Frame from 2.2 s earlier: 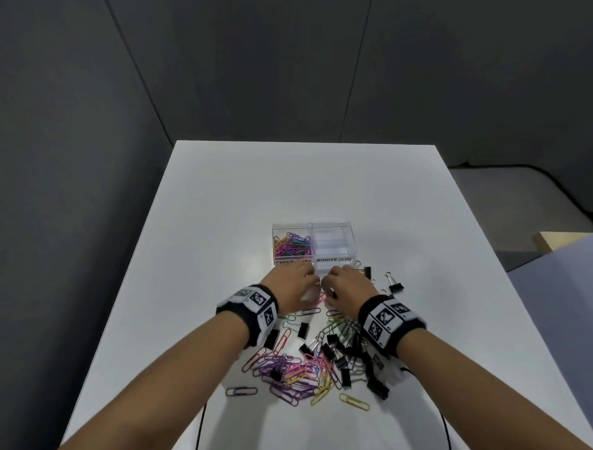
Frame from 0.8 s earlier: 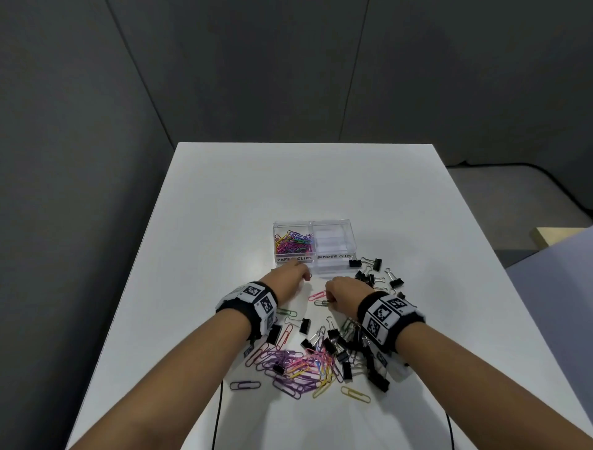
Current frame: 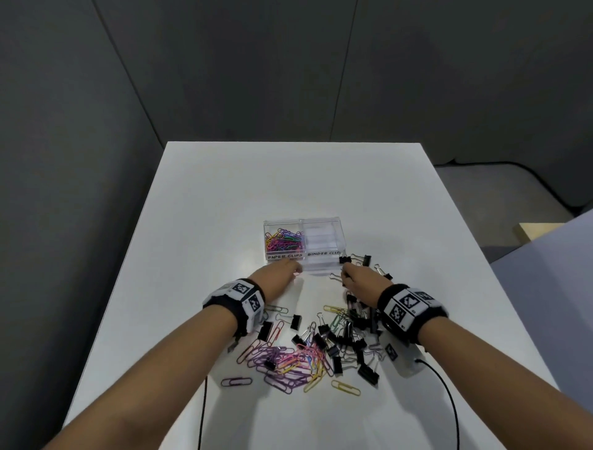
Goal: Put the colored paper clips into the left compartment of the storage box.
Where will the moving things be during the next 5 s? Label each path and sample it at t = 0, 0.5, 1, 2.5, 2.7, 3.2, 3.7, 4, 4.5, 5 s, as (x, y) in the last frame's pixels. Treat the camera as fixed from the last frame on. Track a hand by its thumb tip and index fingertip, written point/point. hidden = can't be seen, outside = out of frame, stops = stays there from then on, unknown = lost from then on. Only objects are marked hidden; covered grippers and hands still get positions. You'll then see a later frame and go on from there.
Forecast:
left hand: (289, 273)/(299, 267) (257, 313)/(267, 293) (277, 302)/(275, 295) (267, 297)/(262, 293) (252, 291)/(256, 287) (213, 338)/(213, 321) (279, 334)/(275, 307) (249, 392)/(242, 361) (287, 339)/(282, 324) (292, 330)/(291, 321)
right hand: (342, 274)/(347, 283) (335, 312)/(333, 302) (327, 312)/(330, 306) (295, 298)/(299, 300) (322, 287)/(324, 287) (407, 312)/(412, 311) (359, 316)/(359, 307) (369, 384)/(368, 348) (356, 307)/(360, 296) (348, 303)/(352, 302)

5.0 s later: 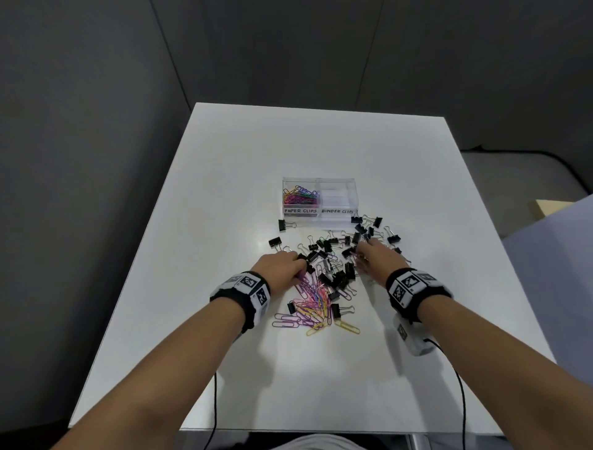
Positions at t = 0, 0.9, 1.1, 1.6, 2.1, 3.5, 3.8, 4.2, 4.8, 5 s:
bunch of colored paper clips: hidden (288, 242) (286, 235) (275, 206) (308, 191) hidden hidden hidden hidden hidden
left hand: (302, 274)/(302, 268) (285, 247)/(286, 243) (280, 236)/(292, 233) (272, 201)/(271, 205) (299, 184)/(308, 182) (283, 238)/(293, 233) (289, 247)/(293, 250) (298, 260)/(295, 256) (293, 250)/(298, 250) (306, 263)/(302, 256)
right hand: (356, 256)/(360, 256) (355, 244)/(361, 245) (351, 232)/(355, 233) (302, 190)/(296, 186) (328, 211)/(325, 210) (360, 238)/(359, 232) (326, 243)/(330, 234) (333, 242)/(333, 240) (345, 222)/(345, 226) (354, 213)/(347, 217)

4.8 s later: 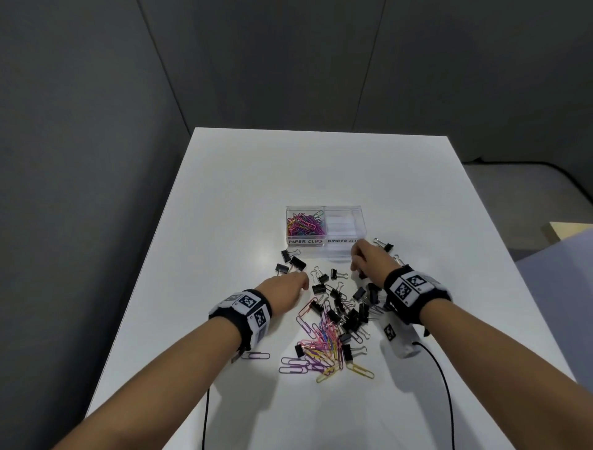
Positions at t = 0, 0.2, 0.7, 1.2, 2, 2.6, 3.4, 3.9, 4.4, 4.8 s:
left hand: (299, 285)/(304, 283) (313, 299)/(308, 290) (302, 288)/(305, 286) (338, 292)/(336, 279) (322, 286)/(322, 283) (315, 278)/(327, 275) (318, 317)/(319, 308) (307, 287)/(302, 283) (298, 286)/(305, 280) (293, 278)/(294, 289)
right hand: (353, 253)/(353, 258) (362, 244)/(355, 249) (360, 278)/(378, 283) (360, 280)/(362, 275) (360, 284)/(364, 285) (406, 255)/(398, 250) (383, 278)/(384, 276) (359, 267)/(354, 265) (390, 290)/(394, 294) (390, 274)/(395, 294)

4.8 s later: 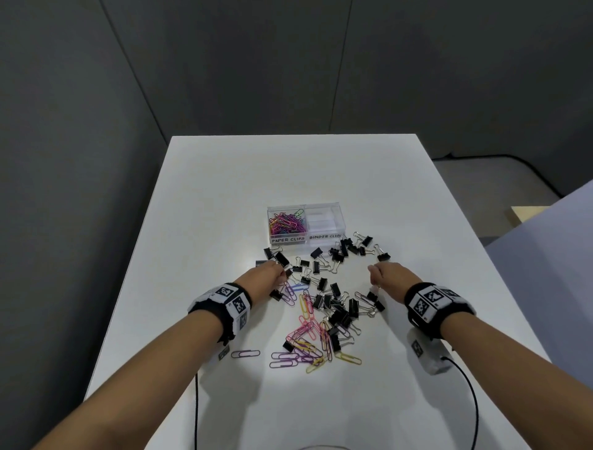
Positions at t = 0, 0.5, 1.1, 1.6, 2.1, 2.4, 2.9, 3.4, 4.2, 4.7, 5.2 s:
bunch of colored paper clips: hidden hidden hidden hidden hidden hidden hidden hidden hidden (306, 334) (305, 319)
left hand: (278, 276)/(280, 286) (292, 298)/(289, 279) (293, 285)/(291, 281) (273, 278)/(278, 277) (293, 295)/(276, 292) (306, 309)/(288, 298) (291, 294)/(285, 295) (278, 294)/(283, 291) (294, 294)/(286, 294) (288, 297)/(278, 301) (292, 320)/(295, 319)
right hand: (370, 264)/(377, 282) (361, 296)/(366, 294) (337, 282)/(331, 281) (330, 295)/(331, 287) (306, 288)/(304, 284) (326, 272)/(327, 270) (338, 291)/(336, 290) (320, 280)/(326, 286) (328, 272)/(331, 276) (337, 316)/(348, 316) (324, 326)/(330, 312)

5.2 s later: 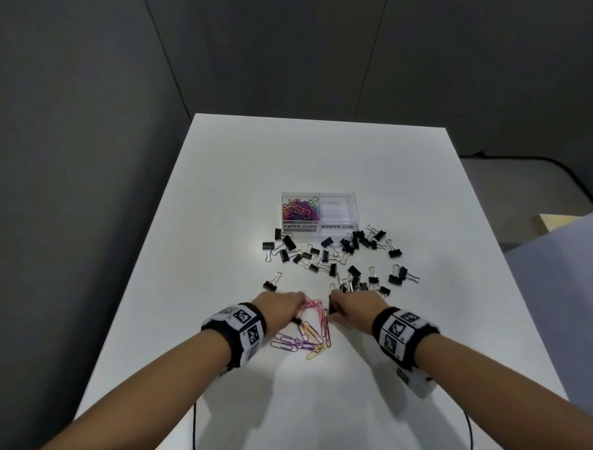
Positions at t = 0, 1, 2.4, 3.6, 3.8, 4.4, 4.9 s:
bunch of pink and purple paper clips: hidden hidden hidden (325, 324) (325, 324) (322, 322) (334, 305)
bunch of colored paper clips: (309, 305) (295, 273) (305, 209) hidden hidden hidden hidden
black binder clip: (296, 320) (292, 299) stops
left hand: (296, 304)/(299, 304) (292, 268)/(285, 268) (305, 198)/(306, 197) (260, 270)/(263, 265) (259, 272)/(256, 270) (309, 292)/(318, 276) (310, 285)/(306, 274)
right hand: (326, 314)/(334, 301) (342, 271)/(348, 274) (327, 215)/(326, 217) (328, 280)/(337, 276) (341, 283)/(342, 277) (310, 337)/(326, 306) (342, 283)/(344, 277)

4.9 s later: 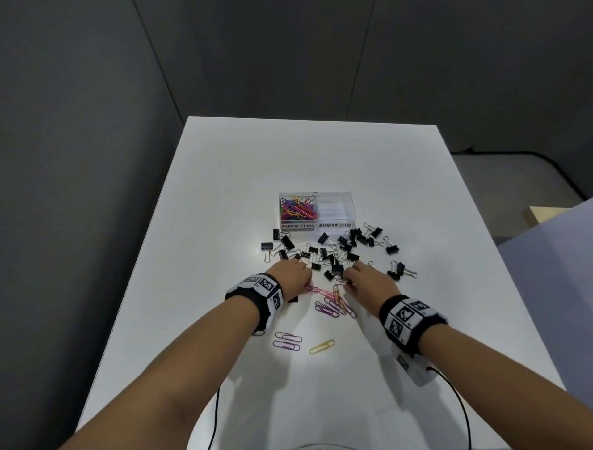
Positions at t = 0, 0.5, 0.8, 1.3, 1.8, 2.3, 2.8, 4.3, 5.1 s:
bunch of pink and purple paper clips: (335, 303) (335, 303) (335, 303) (335, 303) (328, 300) (330, 297) (323, 293) hidden hidden
bunch of purple paper clips: (287, 341) (287, 341) (287, 341) (287, 341) (287, 341) (295, 337) (292, 321) hidden hidden
left hand: (310, 284)/(306, 273) (297, 274)/(303, 269) (266, 285)/(251, 287) (256, 329)/(253, 312) (284, 301)/(286, 299) (296, 337)/(293, 324) (296, 310)/(294, 306) (327, 280)/(320, 276) (285, 318)/(282, 309)
right hand: (342, 281)/(343, 275) (342, 271)/(342, 263) (347, 273)/(343, 267) (345, 272)/(342, 270) (321, 311)/(339, 285) (327, 303)/(341, 290) (331, 294)/(334, 288) (355, 288)/(371, 300) (332, 295)/(336, 295)

